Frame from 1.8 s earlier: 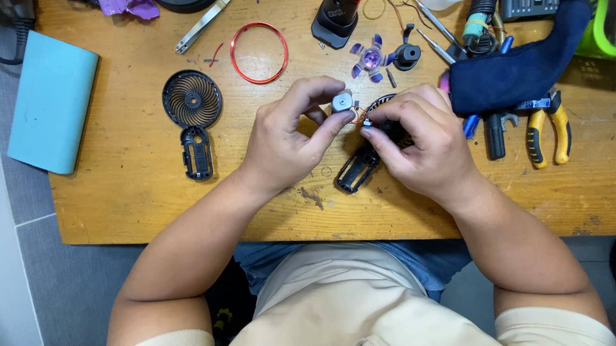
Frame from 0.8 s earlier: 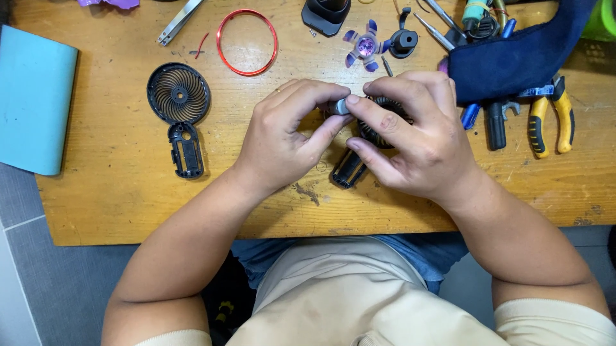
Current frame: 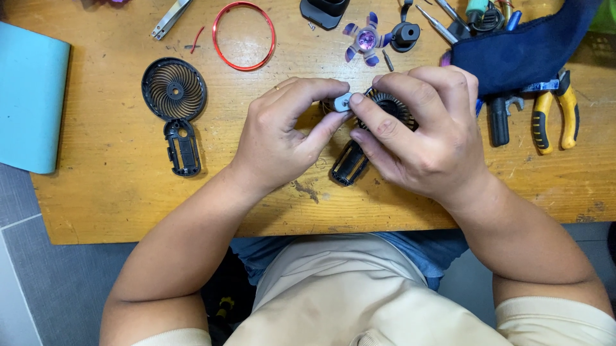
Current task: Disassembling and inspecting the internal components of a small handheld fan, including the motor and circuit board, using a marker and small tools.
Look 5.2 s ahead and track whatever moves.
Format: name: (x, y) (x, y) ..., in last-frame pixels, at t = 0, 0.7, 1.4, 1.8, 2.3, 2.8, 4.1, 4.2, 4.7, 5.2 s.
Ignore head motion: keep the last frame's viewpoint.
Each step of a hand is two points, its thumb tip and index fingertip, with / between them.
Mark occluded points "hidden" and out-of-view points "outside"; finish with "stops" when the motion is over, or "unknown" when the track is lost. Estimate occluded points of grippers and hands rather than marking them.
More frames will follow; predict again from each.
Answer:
small silver motor wired to a circuit board: (344, 103) (344, 101) (346, 109) (342, 100) (324, 87) (327, 85) hidden hidden hidden hidden
dark blue cloth: (516, 54) (516, 54) (516, 54) (516, 54) (516, 54) (516, 54) (340, 85) (340, 87) (360, 79) (357, 89)
left hand: (343, 111)/(343, 91) (335, 110)/(342, 91) (342, 116)/(346, 98) (344, 109)/(338, 90) (324, 89)/(311, 68) (330, 95)/(322, 69) (335, 122)/(314, 124) (341, 118)/(339, 112) (334, 121)/(351, 107) (343, 126)/(346, 112)
right hand: (352, 126)/(355, 98) (342, 138)/(344, 112) (346, 153)/(363, 141) (392, 119)/(408, 80) (351, 118)/(367, 73) (352, 109)/(346, 81) (363, 114)/(350, 96) (358, 118)/(360, 86) (373, 114)/(377, 112) (373, 126)/(378, 119)

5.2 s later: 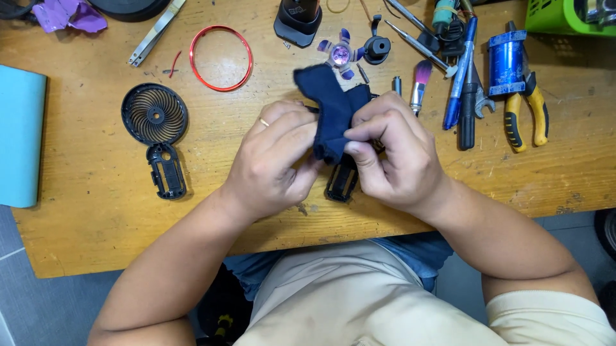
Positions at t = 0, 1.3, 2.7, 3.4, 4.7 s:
dark blue cloth: (333, 110) (318, 114) (310, 108) (317, 125) (353, 115)
left hand: (323, 145)/(324, 131) (319, 146)/(323, 142) (318, 141)/(322, 132) (315, 145)/(318, 129) (324, 139)/(318, 118)
right hand: (351, 144)/(356, 136) (339, 146)/(333, 138) (336, 144)/(331, 141) (340, 147)/(343, 126) (404, 106)/(336, 109)

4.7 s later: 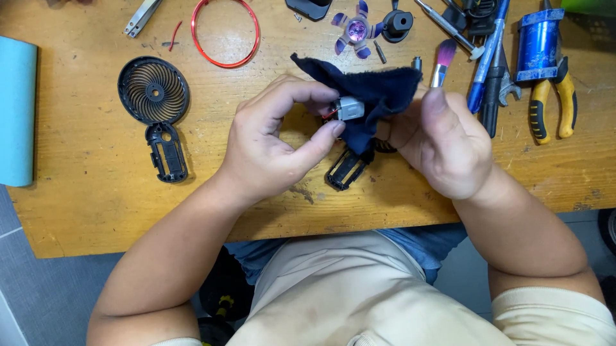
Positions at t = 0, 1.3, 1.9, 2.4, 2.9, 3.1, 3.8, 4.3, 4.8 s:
small silver motor wired to a circuit board: (345, 110) hidden hidden (349, 147) (351, 143) (349, 134) (343, 120) stops
dark blue cloth: (373, 96) (350, 117) (353, 121) (354, 112) (364, 114) (368, 114) (357, 126) (351, 123) (369, 117)
left hand: (338, 123)/(332, 99) (307, 140)/(341, 107) (326, 126)/(345, 120) (313, 129)/(344, 106) (341, 146)/(353, 113) (335, 134)/(352, 112) (335, 139)/(343, 112) (331, 137)/(344, 118) (342, 132)/(342, 106)
right hand: (432, 88)/(352, 90) (354, 133)/(365, 109) (353, 137)/(340, 107) (360, 125)/(358, 112) (361, 120)/(362, 104) (373, 107)/(353, 88) (355, 129)/(354, 102) (351, 142)/(367, 108) (373, 106)/(363, 103)

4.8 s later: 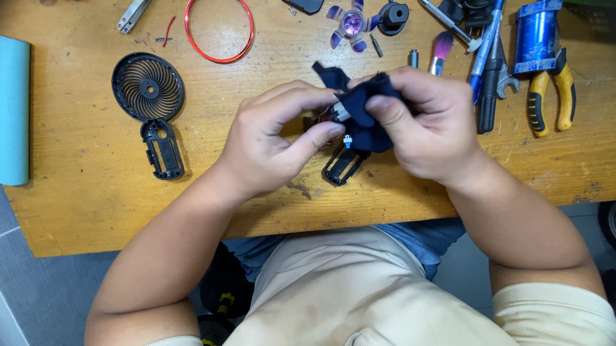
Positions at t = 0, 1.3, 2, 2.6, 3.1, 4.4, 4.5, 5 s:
small silver motor wired to a circuit board: (338, 116) (331, 107) (313, 100) (327, 133) hidden (303, 101) (306, 104) (308, 113)
dark blue cloth: (366, 111) (380, 96) (415, 82) (331, 84) (326, 97) (363, 131) (360, 136) (363, 127)
left hand: (339, 127)/(339, 101) (323, 109)/(335, 92) (295, 106)/(307, 85) (331, 120)/(333, 109) (337, 131)/(328, 119) (301, 85)/(291, 77) (300, 86)/(294, 79) (287, 95)/(268, 106)
right hand: (370, 100)/(360, 97) (398, 77)/(380, 82) (467, 54)/(456, 32) (356, 111)/(351, 87) (351, 128)/(343, 106) (333, 139)/(344, 100) (330, 146)/(331, 102) (332, 135)/(338, 110)

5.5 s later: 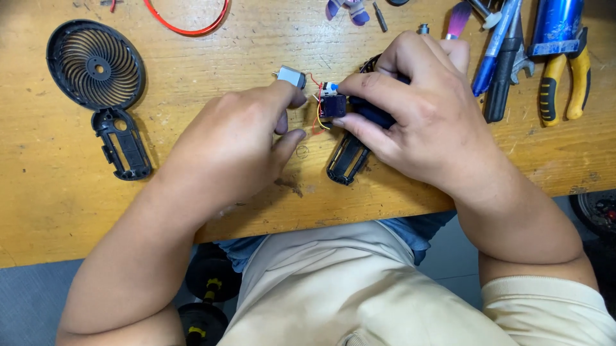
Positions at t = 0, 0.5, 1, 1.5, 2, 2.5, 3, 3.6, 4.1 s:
small silver motor wired to a circuit board: (320, 96) (334, 81) (339, 75) (339, 82) (335, 82) (322, 105) stops
dark blue cloth: (373, 111) (440, 108) stops
gray precision screwdriver handle: (435, 53) (435, 53) (441, 56) (471, 36) outside outside (492, 79) (442, 39) (436, 19)
small screwdriver bit: (417, 148) (417, 148) (416, 147) (411, 108) (403, 50) (384, 45) (332, 98) (284, 33) (281, 28)
left hand: (299, 137)/(297, 106) (308, 120)/(320, 97) (307, 122)/(311, 102) (310, 126)/(319, 92) (316, 125)/(321, 93) (283, 126)/(300, 80) (334, 106)/(333, 97) (279, 43)/(276, 30) (274, 36)/(271, 19)
right hand: (335, 118)/(342, 87) (493, 41)/(506, 67) (405, 69)/(419, 20) unknown

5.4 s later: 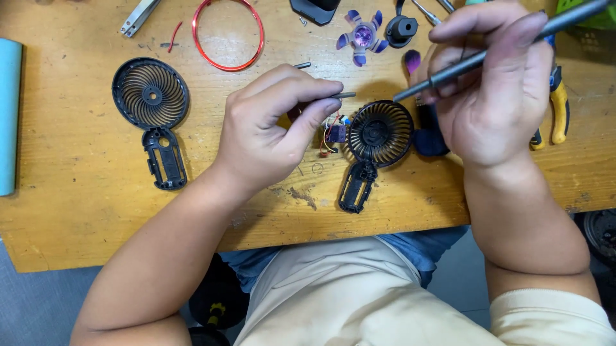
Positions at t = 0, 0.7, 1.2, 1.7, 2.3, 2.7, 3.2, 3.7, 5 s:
small silver motor wired to a circuit board: (333, 133) (333, 133) (335, 115) (327, 95) (328, 90) (327, 86) (321, 82) (325, 88) (326, 92)
gray precision screwdriver handle: (501, 48) (436, 78) (477, 118) (436, 142) (404, 164) (391, 170) (376, 164) (388, 178) (394, 182)
small screwdriver bit: (342, 95) (336, 98) (365, 116) (342, 111) (337, 104) (337, 102) (332, 99) (336, 108) (337, 111)
left hand: (335, 102)/(338, 93) (332, 110)/(334, 86) (327, 143)/(320, 129) (332, 126)/(327, 105) (331, 119)/(333, 94) (326, 114)/(325, 87) (321, 109)/(322, 82) (325, 114)/(324, 88) (328, 119)/(325, 91)
right hand: (521, 30)/(438, 32) (447, 59)/(395, 68) (406, 116)/(421, 97) (377, 136)/(376, 118) (363, 140)/(357, 130) (352, 141)/(352, 128) (359, 137)/(344, 128) (352, 147)/(350, 139) (362, 159)/(353, 146)

